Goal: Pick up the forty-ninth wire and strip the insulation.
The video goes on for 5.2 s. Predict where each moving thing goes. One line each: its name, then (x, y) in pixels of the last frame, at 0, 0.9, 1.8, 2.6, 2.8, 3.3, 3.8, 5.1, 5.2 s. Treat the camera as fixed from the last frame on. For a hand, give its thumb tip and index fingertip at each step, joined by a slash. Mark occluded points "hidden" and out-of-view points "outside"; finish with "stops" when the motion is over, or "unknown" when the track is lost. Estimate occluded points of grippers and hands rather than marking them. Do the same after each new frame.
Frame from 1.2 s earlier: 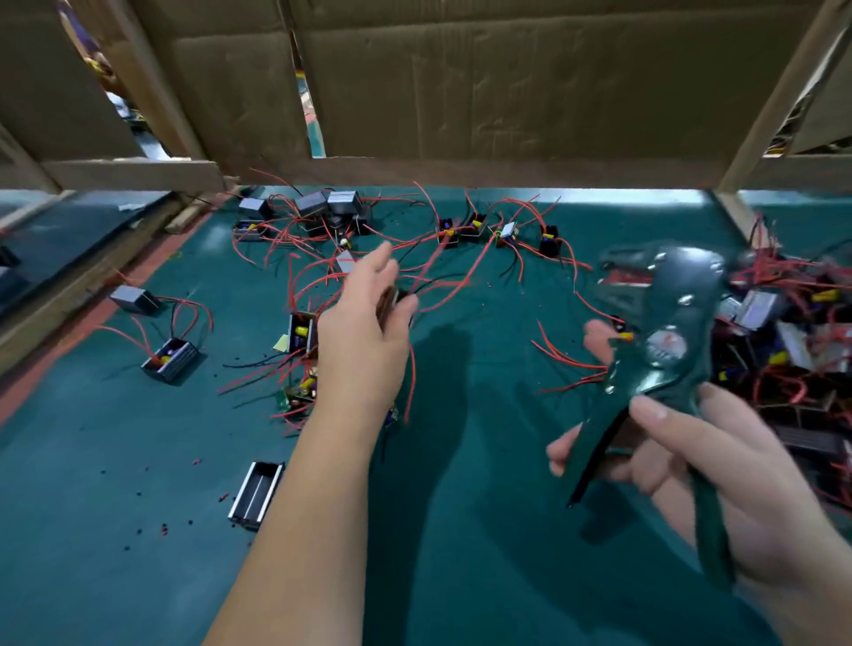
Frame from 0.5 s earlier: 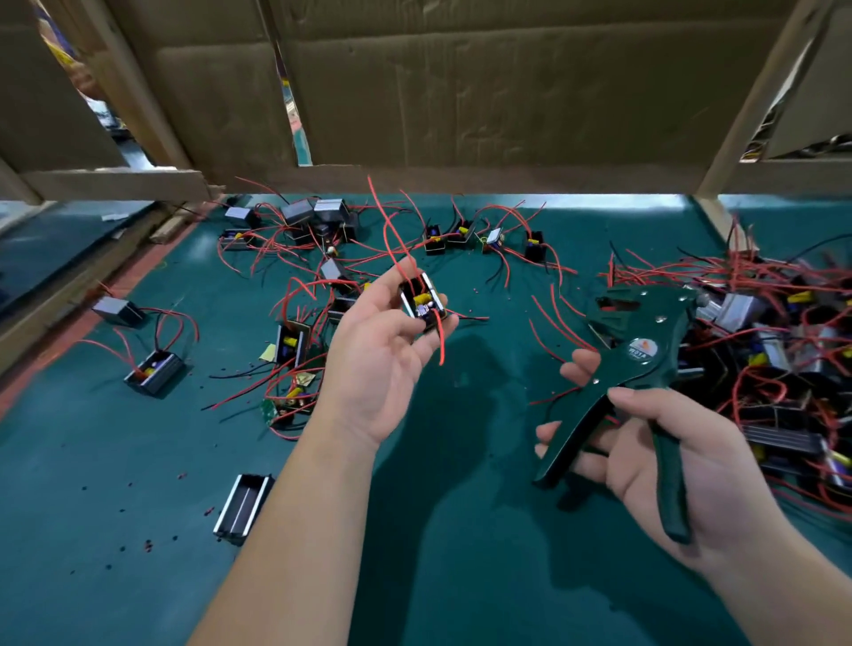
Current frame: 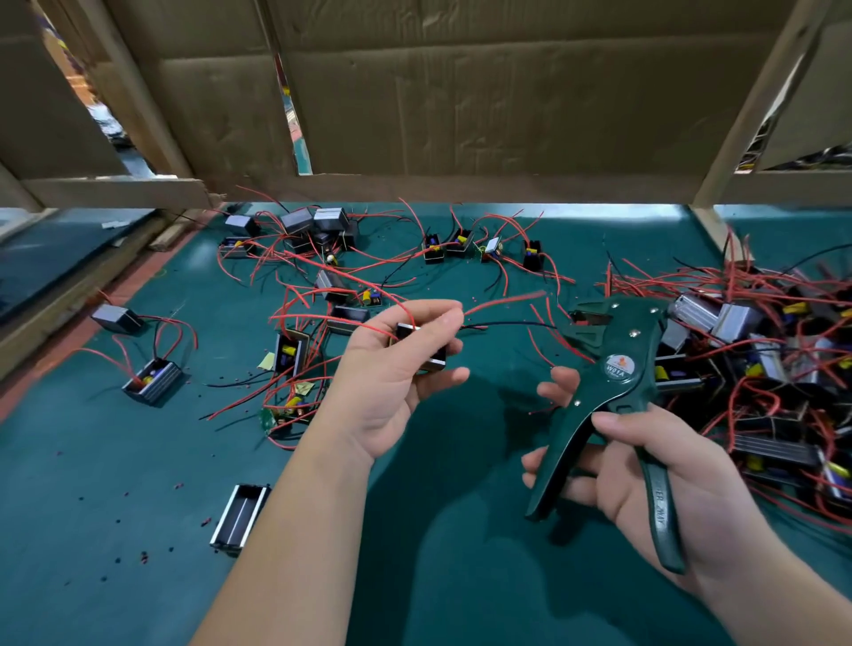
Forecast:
green wire stripper: (618, 376) (636, 388) (631, 401) (651, 385) (664, 376) (623, 411) (615, 416) (664, 377) (645, 379)
small black module with red and black wires: (421, 346) (410, 340) (411, 343) (425, 350) (400, 339) (387, 332) (393, 333) stops
left hand: (461, 324)/(463, 314) (454, 315)/(465, 315) (459, 324)/(470, 323) (485, 343)/(488, 341) (450, 319)/(463, 317) (432, 302)/(441, 300) (438, 304)/(448, 303) (433, 301)/(443, 302) (432, 301)/(441, 302)
right hand: (597, 431)/(539, 382) (600, 459)/(591, 416) (613, 463)/(546, 441) (657, 400)/(573, 419) (669, 399)/(580, 400) (575, 448)/(527, 425) (601, 468)/(535, 448) (689, 421)/(577, 374) (629, 431)/(576, 396)

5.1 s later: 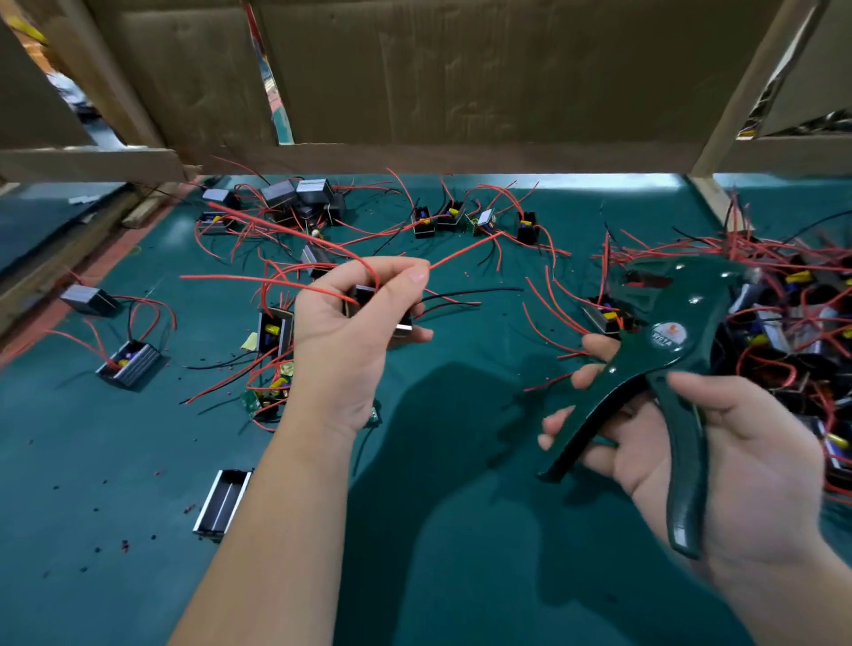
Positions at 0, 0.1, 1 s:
green wire stripper: (664, 346) (644, 349) (648, 336)
small black module with red and black wires: (382, 308) (380, 307) (581, 322)
left hand: (421, 272)/(431, 272) (420, 272)/(430, 272) (493, 403)/(516, 287)
right hand: (690, 391)/(572, 346) (627, 404)/(571, 370) (602, 414)/(564, 337)

